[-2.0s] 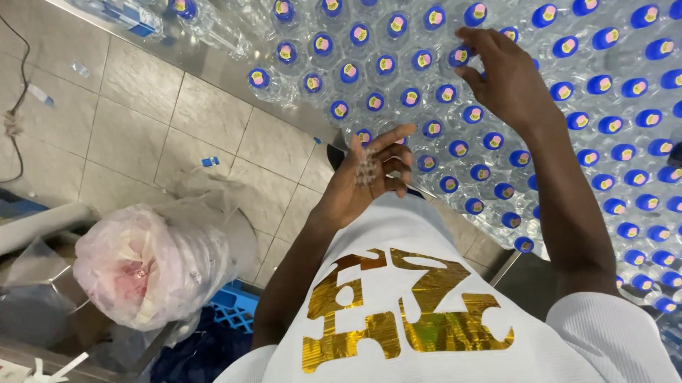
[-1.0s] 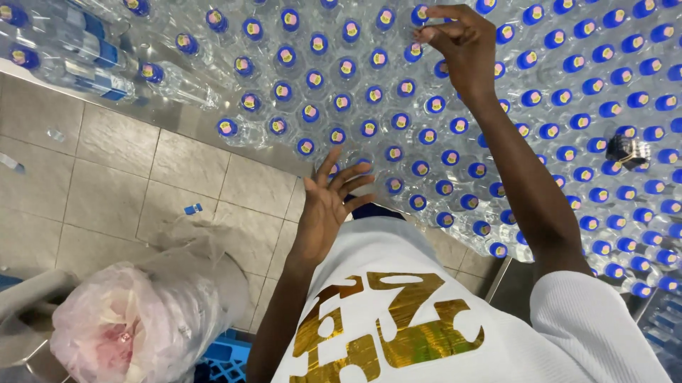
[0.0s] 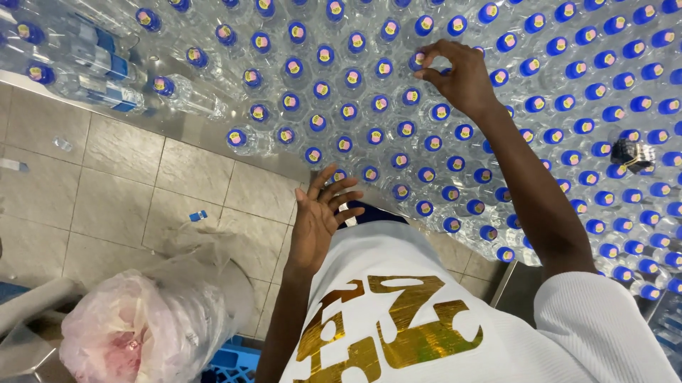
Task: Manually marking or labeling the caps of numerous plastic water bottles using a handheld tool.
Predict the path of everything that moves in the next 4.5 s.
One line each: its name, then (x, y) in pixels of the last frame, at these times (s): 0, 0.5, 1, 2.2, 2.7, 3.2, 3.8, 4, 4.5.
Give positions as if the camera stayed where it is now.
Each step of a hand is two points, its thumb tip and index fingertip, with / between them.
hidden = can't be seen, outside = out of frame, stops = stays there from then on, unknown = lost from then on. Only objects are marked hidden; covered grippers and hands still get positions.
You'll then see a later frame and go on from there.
black smartphone: hidden hidden hidden hidden hidden (489, 321) (581, 336) (592, 321) (568, 323)
left hand: (297, 192)/(335, 168) (325, 206)/(354, 195) (398, 234)/(414, 238) (524, 303)/(540, 263) (480, 320)/(453, 309) (498, 322)/(471, 319) (352, 345)/(349, 348) (348, 358)/(333, 349) (376, 325)/(369, 313)
right hand: (415, 71)/(423, 66) (417, 82)/(426, 59) (417, 254)/(409, 244) (445, 297)/(444, 277) (473, 318)/(477, 334) (499, 334)/(492, 337) (563, 369)/(606, 336) (561, 348)/(630, 325) (547, 349)/(605, 325)

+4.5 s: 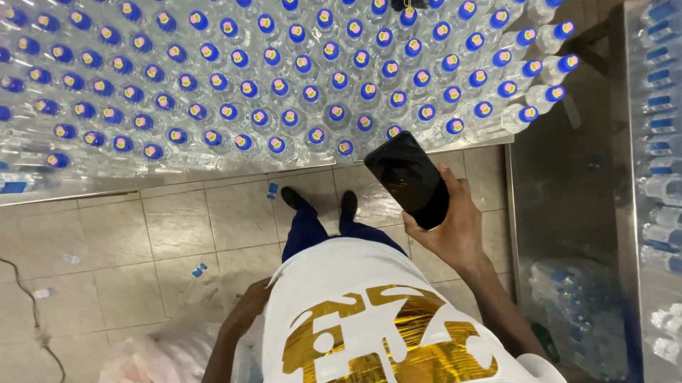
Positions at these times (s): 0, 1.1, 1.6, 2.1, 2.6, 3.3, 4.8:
black smartphone: (408, 180) (455, 190) (440, 213) (422, 229) (410, 249) (397, 240) hidden
rubber-banded bundle of dark cap seals: (408, 3) hidden hidden hidden hidden hidden outside
left hand: (284, 278)/(289, 272) (432, 257)/(422, 264) (381, 256)/(380, 246) (386, 242)/(384, 241) (386, 230)/(386, 233) (386, 228)/(387, 233) (255, 212)/(260, 206)
right hand: (404, 217)/(442, 163) (444, 224)/(489, 179) (432, 246)/(465, 204) (418, 255)/(439, 223) (420, 273)/(419, 242) (395, 247)/(406, 242) (421, 11)/outside

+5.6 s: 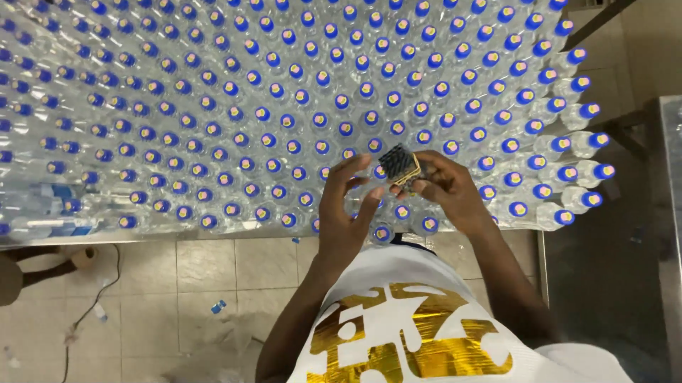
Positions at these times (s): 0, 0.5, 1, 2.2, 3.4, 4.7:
rubber-banded bundle of dark cap seals: (400, 165) (406, 185) (404, 191) (393, 239) (385, 198) (548, 222)
small stack of dark cap seals: hidden hidden hidden hidden (284, 259) (361, 239)
left hand: (380, 189)/(368, 158) (391, 196)/(386, 172) (393, 207)/(386, 198) (376, 235)/(361, 223) (279, 267)/(274, 240) (358, 241)/(366, 214)
right hand: (408, 187)/(403, 154) (404, 208)/(408, 175) (404, 210)/(408, 180) (398, 234)/(391, 222) (382, 186)/(385, 180) (565, 218)/(558, 210)

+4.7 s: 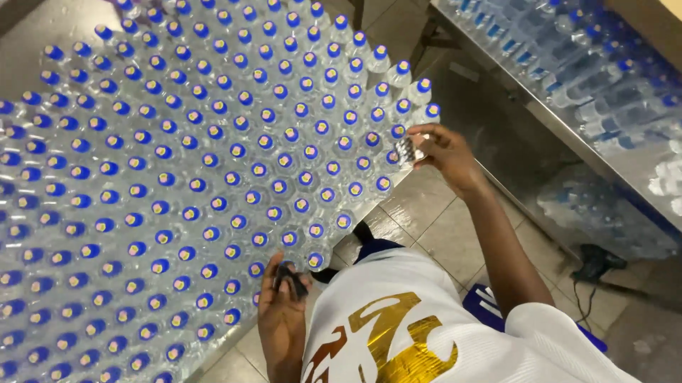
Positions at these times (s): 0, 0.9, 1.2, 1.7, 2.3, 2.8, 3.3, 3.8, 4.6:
small stack of dark cap seals: (289, 280) (349, 213) (334, 217) (286, 273) (260, 291) (243, 288) (249, 278) (280, 340) outside
left hand: (285, 285)/(279, 256) (347, 212)/(333, 198) (330, 216)/(314, 204) (285, 272)/(271, 253) (244, 303)/(234, 280) (242, 296)/(216, 283) (252, 285)/(222, 272) (217, 351)/(246, 292) outside/(250, 358)
right hand: (415, 138)/(408, 135) (422, 139)/(424, 129) (445, 131)/(448, 124) (300, 262)/(281, 249) (260, 289)/(266, 287) (258, 287)/(269, 277) (253, 289)/(245, 260) (288, 347)/(268, 334) outside

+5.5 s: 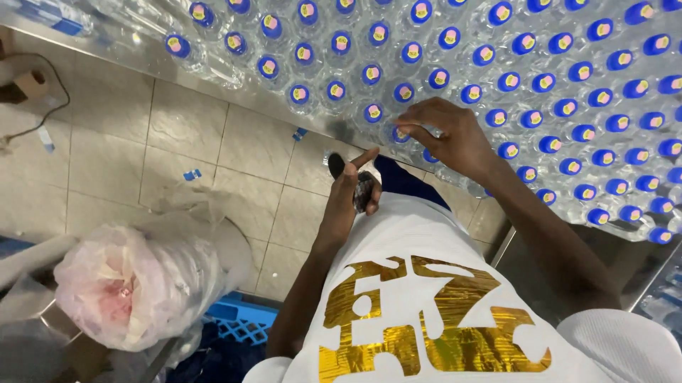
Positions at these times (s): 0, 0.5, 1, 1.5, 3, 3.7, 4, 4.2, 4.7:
small stack of dark cap seals: (363, 191) (391, 178) (392, 180) (373, 183) (360, 184) (366, 179) (375, 174) (382, 184) (386, 182)
left hand: (348, 164)/(376, 151) (385, 155)/(392, 131) (387, 160)/(389, 133) (354, 156)/(381, 141) (335, 163)/(375, 149) (342, 151)/(381, 142) (347, 147)/(385, 136) (361, 149)/(400, 145) (378, 152)/(402, 140)
right hand: (399, 130)/(394, 119) (405, 140)/(407, 121) (408, 136)/(397, 124) (402, 149)/(392, 129) (405, 97)/(404, 86) (405, 103)/(393, 87) (380, 180)/(373, 149) (383, 178)/(378, 157) (393, 163)/(380, 144)

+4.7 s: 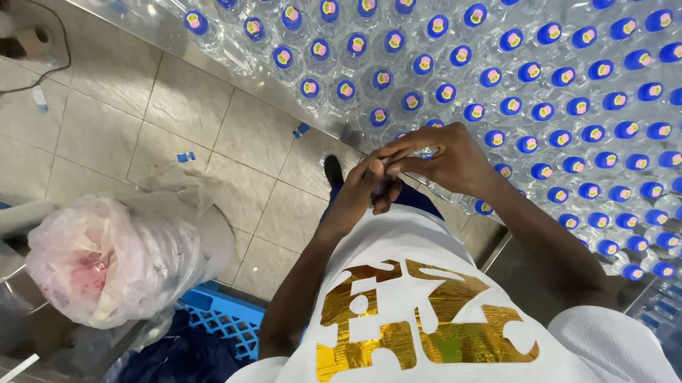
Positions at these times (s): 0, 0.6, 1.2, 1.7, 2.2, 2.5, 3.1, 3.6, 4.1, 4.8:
small stack of dark cap seals: (382, 186) (356, 187) (341, 194) (337, 197) (318, 208) (318, 207) (422, 202) (427, 154) (380, 111) (361, 97)
clear plastic cap seal: (386, 163) (425, 56) (424, 58) (423, 66) (421, 65) (426, 57) hidden hidden hidden hidden
left hand: (378, 156)/(402, 148) (347, 164)/(381, 156) (327, 170)/(363, 162) (325, 172)/(359, 164) (305, 184)/(343, 175) (307, 180)/(342, 175) (430, 176)/(450, 148) (442, 134)/(464, 115) (387, 80)/(412, 68) (357, 62)/(384, 43)
right hand: (391, 168)/(382, 149) (430, 54)/(426, 39) (427, 50)/(424, 38) (429, 77)/(426, 62) (436, 81)/(415, 61) (435, 71)/(417, 54) (436, 173)/(423, 156) (446, 148)/(443, 113) (458, 34)/(454, 12) (443, 43)/(446, 23)

